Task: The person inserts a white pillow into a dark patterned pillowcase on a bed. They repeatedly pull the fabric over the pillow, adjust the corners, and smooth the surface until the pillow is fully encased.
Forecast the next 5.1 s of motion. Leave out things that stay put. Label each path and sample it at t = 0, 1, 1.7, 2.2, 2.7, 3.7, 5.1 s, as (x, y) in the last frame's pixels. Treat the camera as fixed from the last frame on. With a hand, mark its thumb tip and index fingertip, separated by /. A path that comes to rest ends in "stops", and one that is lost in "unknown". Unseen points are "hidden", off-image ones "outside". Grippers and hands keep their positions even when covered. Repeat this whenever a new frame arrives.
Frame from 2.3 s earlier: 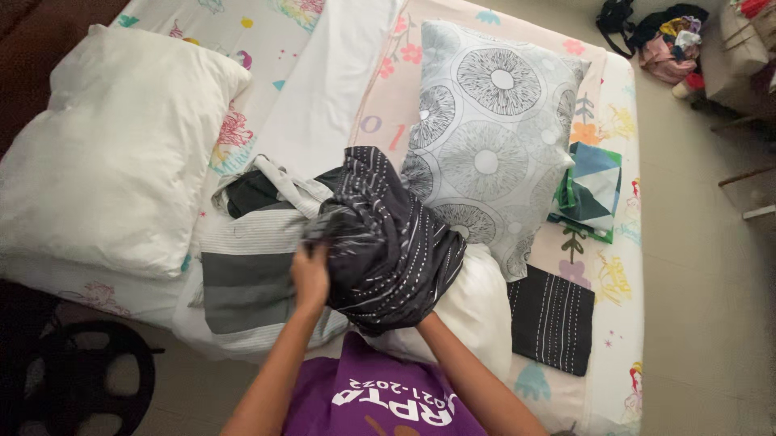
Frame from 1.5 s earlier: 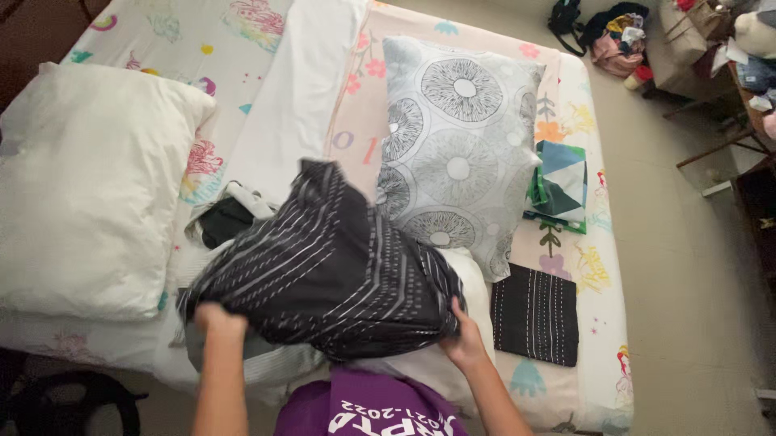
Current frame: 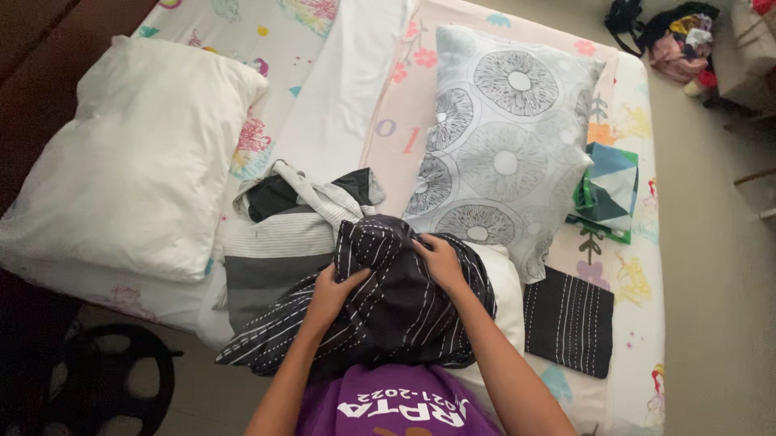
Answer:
black pillowcase with white dashed stripes: (376, 303) (386, 294) (389, 301) (385, 288) (383, 296) (366, 296) (345, 270)
white pillow: (500, 300) (500, 300) (500, 300) (500, 300) (500, 300) (500, 300) (482, 289)
left hand: (364, 273)/(361, 266) (402, 263)/(376, 240) (368, 261)/(348, 223) (390, 242)/(396, 218) (392, 266)/(383, 243) (415, 276)/(411, 255) (374, 330)/(392, 304)
right hand: (414, 240)/(416, 240) (473, 267)/(477, 264) (507, 294)/(501, 295) (485, 290)/(464, 291) (482, 290)/(467, 285) (489, 300)/(504, 291) (415, 330)/(425, 332)

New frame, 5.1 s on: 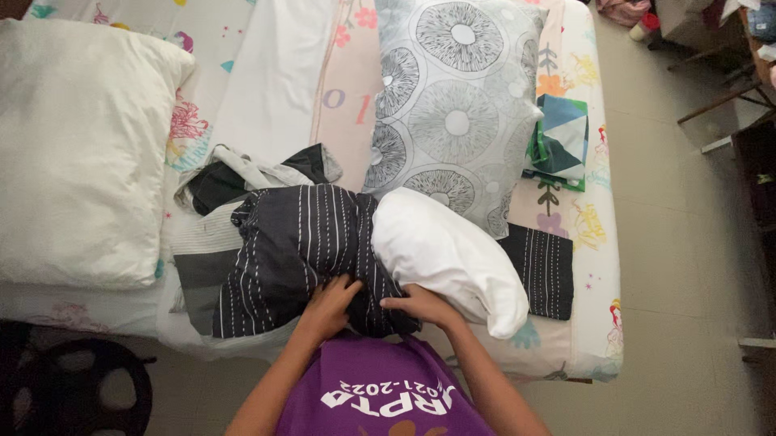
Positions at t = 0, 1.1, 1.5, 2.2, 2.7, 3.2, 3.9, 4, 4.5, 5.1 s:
black pillowcase with white dashed stripes: (306, 257) (305, 276) (280, 257) (273, 235) (269, 237) (247, 235) (262, 240) (267, 241) (262, 248) (239, 250)
white pillow: (446, 259) (462, 285) (451, 281) (409, 294) (406, 288) (399, 264) (400, 272) (409, 284) (399, 290) (409, 272)
left hand: (343, 313)/(359, 284) (382, 257)/(383, 240) (411, 231)/(417, 213) (383, 271)/(362, 248) (373, 255)/(370, 249) (313, 208)/(302, 190) (363, 228)/(357, 217) (368, 249)/(364, 236) (360, 253)/(366, 246) (372, 207)/(363, 207)
right hand: (384, 308)/(395, 307) (401, 288)/(404, 255) (397, 241)/(394, 234) (407, 258)/(411, 241) (427, 264)/(424, 260) (418, 266)/(405, 261) (409, 285)/(400, 273) (416, 283)/(409, 268) (378, 254)/(393, 221) (358, 267)/(355, 253)

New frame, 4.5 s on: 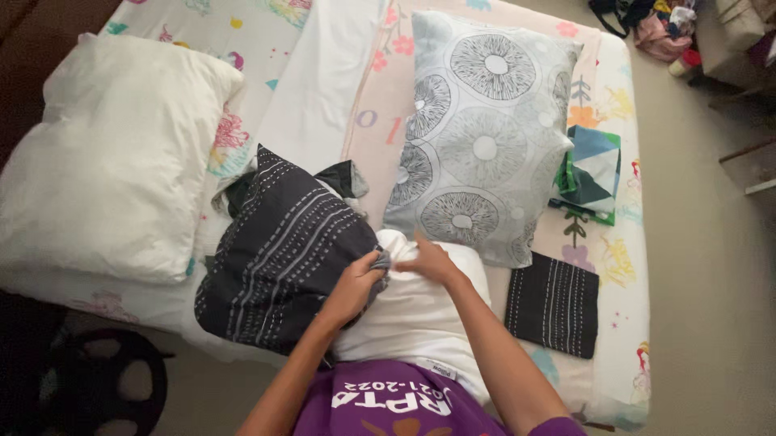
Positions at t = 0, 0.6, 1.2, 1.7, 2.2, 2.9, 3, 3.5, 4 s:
black pillowcase with white dashed stripes: (286, 252) (265, 252) (315, 251) (312, 247) (303, 246) (365, 203) (354, 211) (326, 216) (333, 226)
white pillow: (415, 305) (427, 288) (454, 305) (431, 311) (448, 306) (439, 306) (442, 309) (427, 308) (438, 341)
left hand: (380, 265)/(386, 259) (395, 221)/(386, 220) (423, 317)/(408, 274) (380, 293)/(369, 283) (395, 273)/(403, 244) (371, 297)/(381, 273) (393, 301)/(403, 279) (407, 261)/(393, 243) (444, 296)/(442, 280)
right hand: (397, 268)/(414, 236) (376, 279)/(375, 265) (424, 268)/(423, 253) (402, 343)/(417, 289) (434, 271)/(423, 259) (453, 244)/(431, 246) (451, 245)/(430, 247) (432, 279)/(430, 277) (413, 288)/(408, 276)

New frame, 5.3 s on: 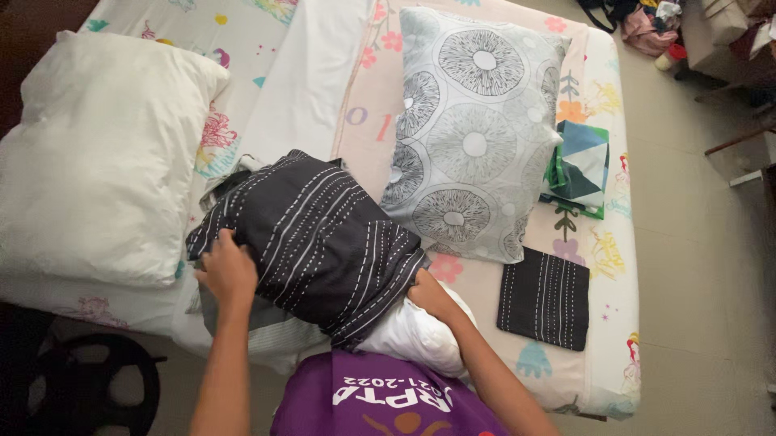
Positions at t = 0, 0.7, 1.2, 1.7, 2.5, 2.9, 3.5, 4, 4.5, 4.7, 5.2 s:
black pillowcase with white dashed stripes: (315, 242) (297, 229) (308, 217) (318, 211) (346, 190) (379, 186) (388, 174) (391, 173) (398, 193) (400, 185) (400, 174)
white pillow: (415, 332) (421, 325) (427, 307) (424, 306) (433, 289) (449, 316) (422, 305) (422, 300) (435, 320) (439, 311) (431, 295)
left hand: (245, 247)/(231, 234) (401, 288)/(395, 254) (417, 245)/(413, 235) (433, 243)/(436, 227) (372, 251)/(371, 243) (438, 267)/(440, 254) (384, 269)/(388, 238) (366, 283)/(364, 263) (397, 309)/(396, 296) (397, 301)/(398, 295) (394, 272)/(396, 266)
right hand: (407, 288)/(392, 273) (433, 276)/(417, 266) (419, 313)/(430, 263) (442, 256)/(432, 255) (455, 266)/(465, 237) (428, 284)/(430, 273) (446, 216)/(452, 197) (450, 223)/(454, 206) (490, 280)/(490, 264) (512, 291)/(520, 281) (460, 266)/(451, 259)

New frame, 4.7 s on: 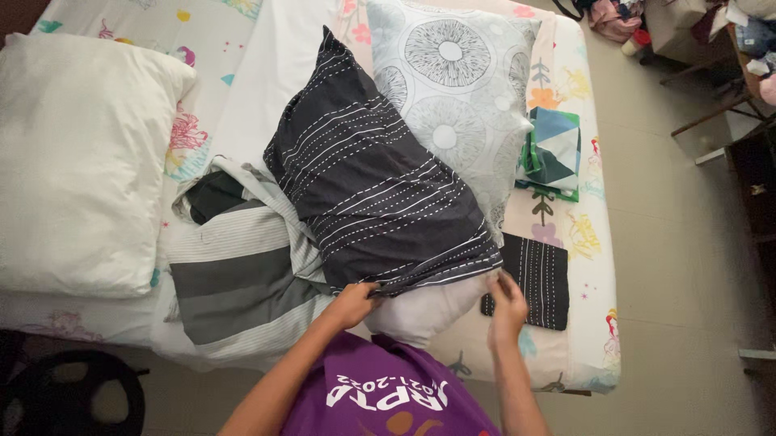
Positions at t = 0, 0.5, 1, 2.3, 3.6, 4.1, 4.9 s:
black pillowcase with white dashed stripes: (373, 182) (372, 171) (378, 158) (375, 207) (377, 222) (375, 216) (380, 215)
white pillow: (422, 305) (413, 290) (388, 259) (483, 275) hidden hidden hidden
left hand: (379, 299)/(380, 292) (373, 270)/(375, 263) (305, 258)/(311, 242) (389, 335)/(393, 322) (314, 166)/(311, 160) (309, 147)/(302, 139) (291, 191)/(293, 193)
right hand: (492, 279)/(499, 269) (439, 258)/(431, 253) (431, 223)/(417, 214) (468, 284)/(469, 272) (452, 240)/(461, 238) (509, 246)/(511, 249) (435, 177)/(436, 182)

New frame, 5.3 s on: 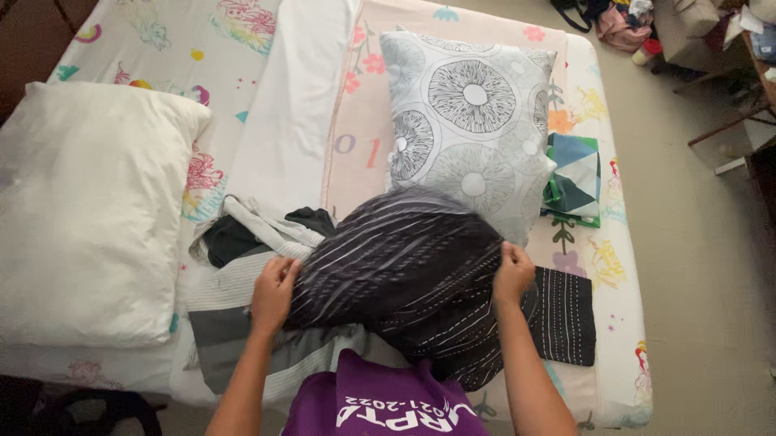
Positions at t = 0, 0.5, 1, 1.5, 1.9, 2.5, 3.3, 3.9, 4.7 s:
black pillowcase with white dashed stripes: (410, 276) (426, 266) (411, 258) (417, 264) (414, 265) (429, 259) (428, 257) (436, 269) (434, 273)
left hand: (296, 266)/(294, 268) (301, 264)/(295, 255) (327, 269)/(316, 263) (333, 294)/(329, 296) (305, 301)/(305, 294) (333, 283)/(341, 271) (355, 290)/(360, 275) (344, 295)/(347, 282) (348, 290)/(359, 292)
right hand: (507, 244)/(506, 248) (522, 261)/(518, 263) (442, 256)/(465, 237) (458, 256)/(470, 258) (456, 267)/(466, 265) (383, 309)/(403, 290) (425, 284)/(430, 269) (450, 281)/(452, 277) (483, 218)/(492, 214)

